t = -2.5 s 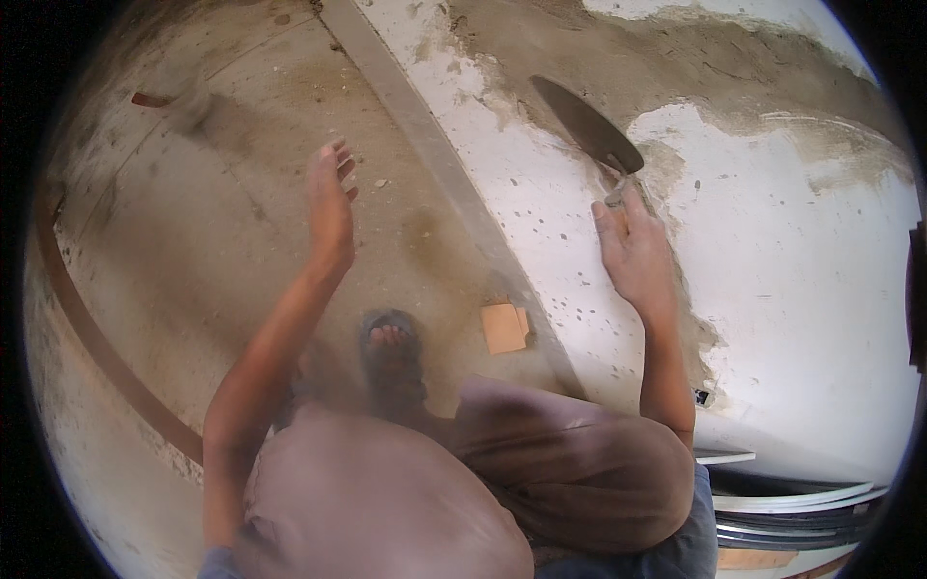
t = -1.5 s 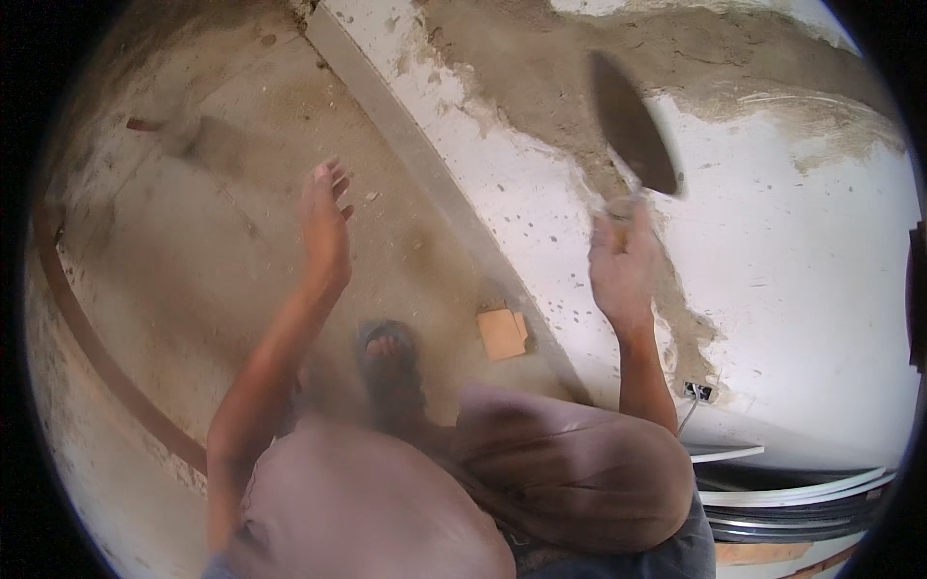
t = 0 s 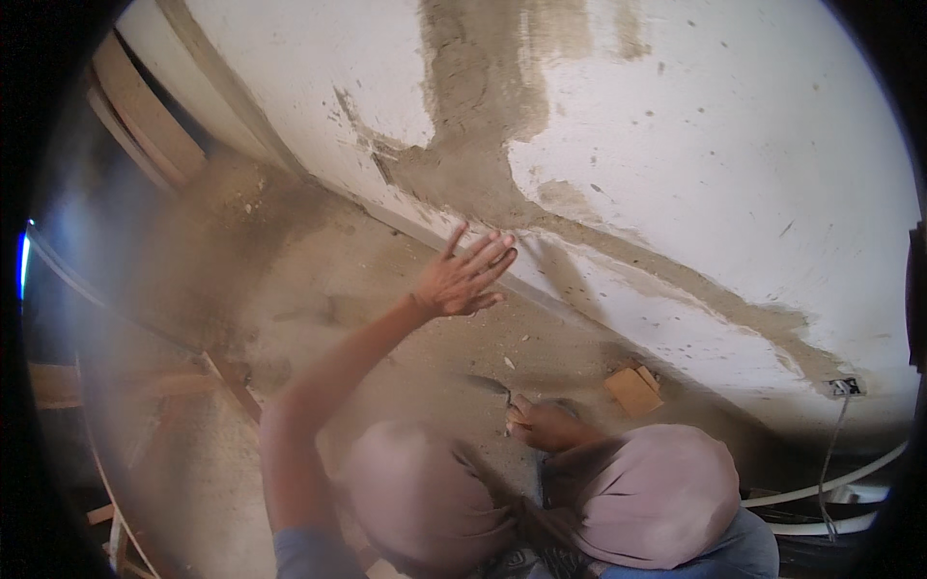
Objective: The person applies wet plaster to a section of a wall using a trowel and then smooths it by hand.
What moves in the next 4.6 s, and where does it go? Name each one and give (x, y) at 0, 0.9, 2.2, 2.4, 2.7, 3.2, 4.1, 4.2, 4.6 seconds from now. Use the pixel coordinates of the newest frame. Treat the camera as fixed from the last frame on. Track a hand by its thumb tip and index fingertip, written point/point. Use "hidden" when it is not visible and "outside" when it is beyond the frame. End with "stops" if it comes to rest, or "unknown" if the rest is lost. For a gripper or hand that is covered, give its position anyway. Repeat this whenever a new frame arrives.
metal trowel with wooden handle: (492, 386) hidden (550, 370) (563, 358) (590, 223) (492, 86) (474, 124) (466, 129) (452, 139)
left hand: (504, 292)/(515, 243) (505, 152)/(430, 137) (509, 154)/(445, 139) (458, 195)/(452, 174) (424, 244)/(451, 230) (466, 216)/(499, 191) (376, 264)/(392, 240) stops
right hand: (512, 429)/(514, 410) (501, 421)/(501, 397) (559, 418)/(566, 392) (585, 404)/(593, 378) (613, 325)/(612, 281) (523, 214)/(533, 159) (449, 208)/(468, 200) (452, 210)/(469, 201) (461, 211)/(482, 207)

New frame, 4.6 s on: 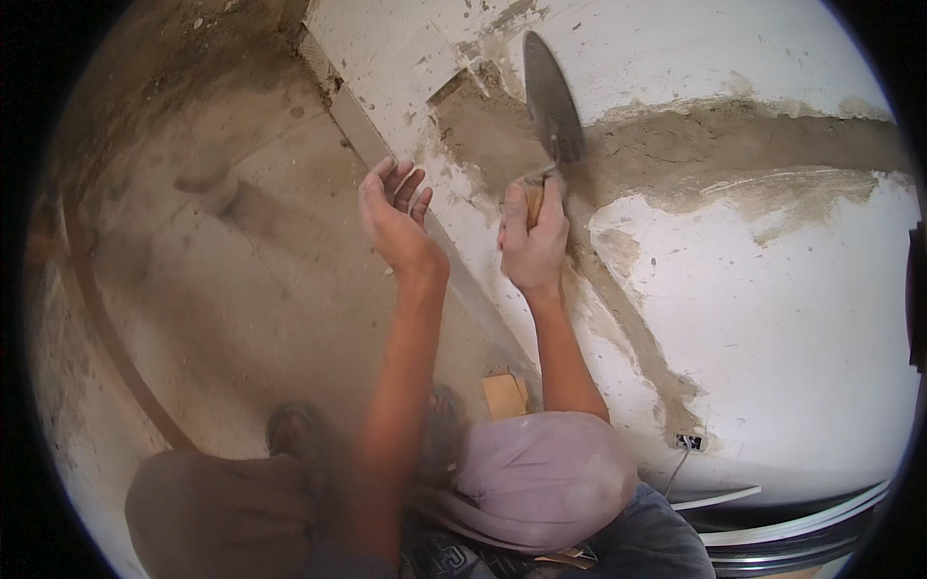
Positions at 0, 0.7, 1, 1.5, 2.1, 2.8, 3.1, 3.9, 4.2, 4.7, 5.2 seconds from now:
metal trowel with wooden handle: (558, 127) (660, 182) (640, 156) (659, 173) (580, 131) (623, 143) (582, 121) (568, 112) (531, 96) (522, 88) (520, 77)
left hand: (367, 178)/(389, 160) (390, 173)/(403, 155) (394, 174)/(406, 155) (402, 176)/(409, 155) (403, 169)/(401, 149) (373, 168)/(377, 142) (367, 167)/(366, 143) stops
right hand: (519, 191)/(524, 195) (555, 213)/(564, 205) (554, 214)/(560, 205) (554, 212)/(567, 198) (526, 190)/(543, 182) (518, 175)/(538, 172) (512, 173)/(533, 165) (499, 163)/(516, 159) (493, 154)/(514, 150) (490, 146)/(511, 145) (483, 135)/(505, 130)

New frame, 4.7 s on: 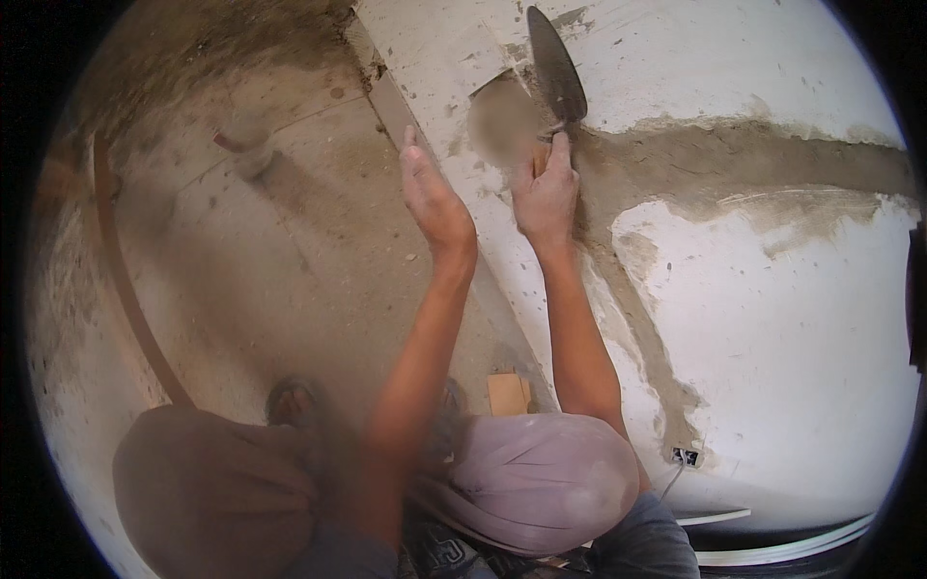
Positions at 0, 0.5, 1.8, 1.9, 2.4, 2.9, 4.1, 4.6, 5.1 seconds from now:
metal trowel with wooden handle: (561, 91) (560, 81) (560, 103) (599, 106) (604, 118) (572, 105) (555, 109) (556, 116) (518, 129)
right hand: (526, 141)/(545, 144) (521, 130)/(541, 128) (526, 149)/(544, 148) (534, 151)/(547, 154) (525, 155)/(544, 154) (514, 159)/(531, 159) (495, 144)/(512, 143) (489, 160)/(505, 157) (490, 176)/(507, 172)

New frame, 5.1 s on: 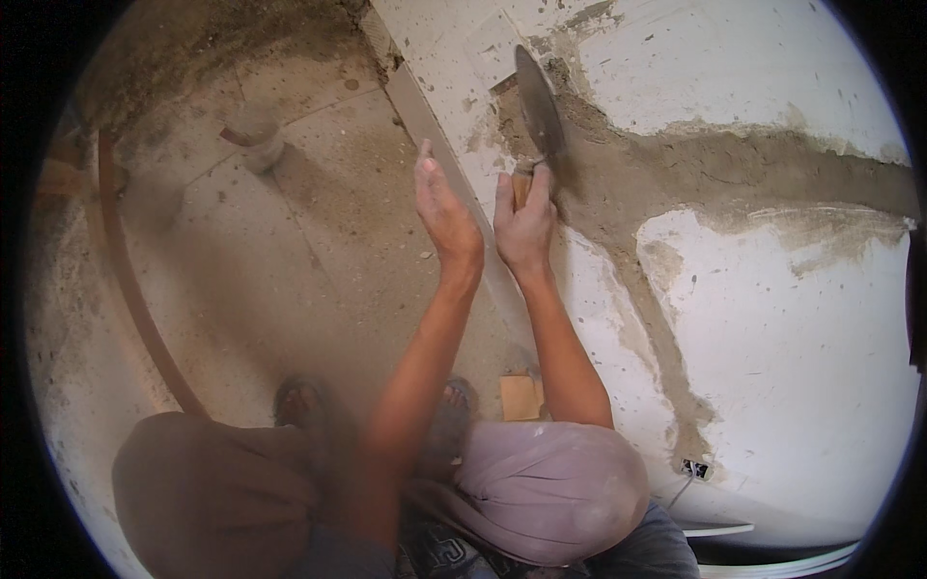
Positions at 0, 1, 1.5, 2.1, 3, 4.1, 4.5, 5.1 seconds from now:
metal trowel with wooden handle: (542, 127) (541, 145) (549, 152) (524, 133) (545, 133) (542, 118) (506, 112) (535, 107)
left hand: (428, 161)/(431, 144) (432, 170)/(433, 156) (431, 169)/(434, 154) (432, 166)/(434, 150) (433, 116)/(442, 106) stops
right hand: (511, 175)/(529, 172) (501, 199)/(522, 193) (498, 196)/(522, 185) (498, 188)/(525, 176) (489, 172)/(513, 165) (485, 162)/(507, 157) (485, 157)/(510, 155) (483, 148)/(507, 141)

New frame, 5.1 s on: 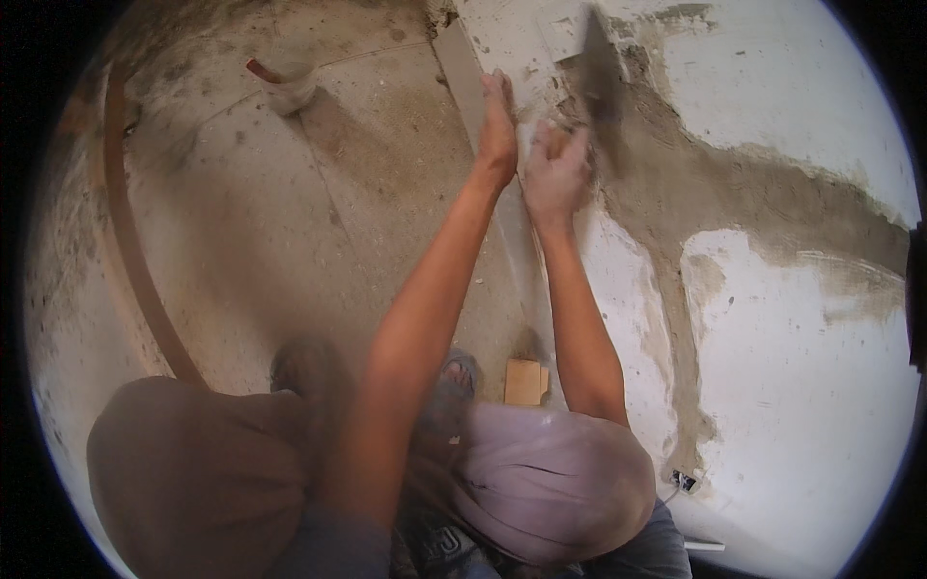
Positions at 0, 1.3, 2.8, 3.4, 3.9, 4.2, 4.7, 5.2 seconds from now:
metal trowel with wooden handle: (598, 91) (584, 164) (542, 145) (522, 139) (530, 135) (534, 140) (544, 151) (542, 168)
right hand: (538, 124)/(562, 121) (540, 205)/(537, 199) (525, 183)/(506, 172) (512, 179)/(496, 172) (513, 176)/(500, 170) (518, 178)/(498, 176) (517, 192)/(503, 175) (524, 207)/(502, 193)

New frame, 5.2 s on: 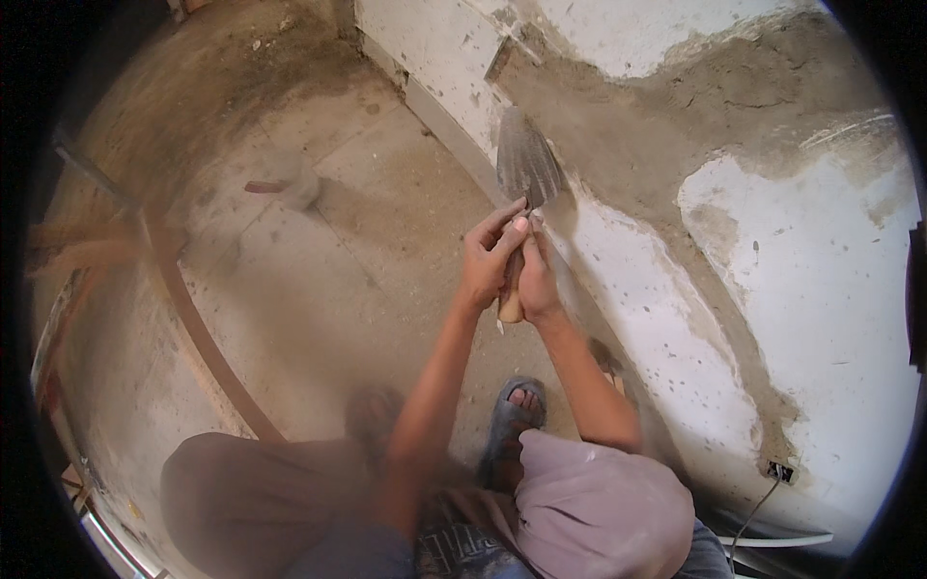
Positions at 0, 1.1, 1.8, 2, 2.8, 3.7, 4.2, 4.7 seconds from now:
metal trowel with wooden handle: (530, 178) (563, 351) (528, 226) (528, 209) (556, 216) (544, 283) (483, 313) (534, 317)
left hand: (519, 221)/(522, 204) (633, 239)/(600, 174) (499, 237)/(528, 250) (513, 228)/(546, 253) (520, 236)/(546, 259) (503, 186)/(490, 175) (608, 208)/(573, 156) (532, 175)/(519, 121)
right hand: (526, 221)/(504, 215) (552, 393)/(552, 390) (528, 263)/(514, 285) (527, 240)/(511, 262) (531, 258)/(514, 273) (519, 324)/(513, 332) (495, 391)/(498, 374) (536, 368)/(547, 347)

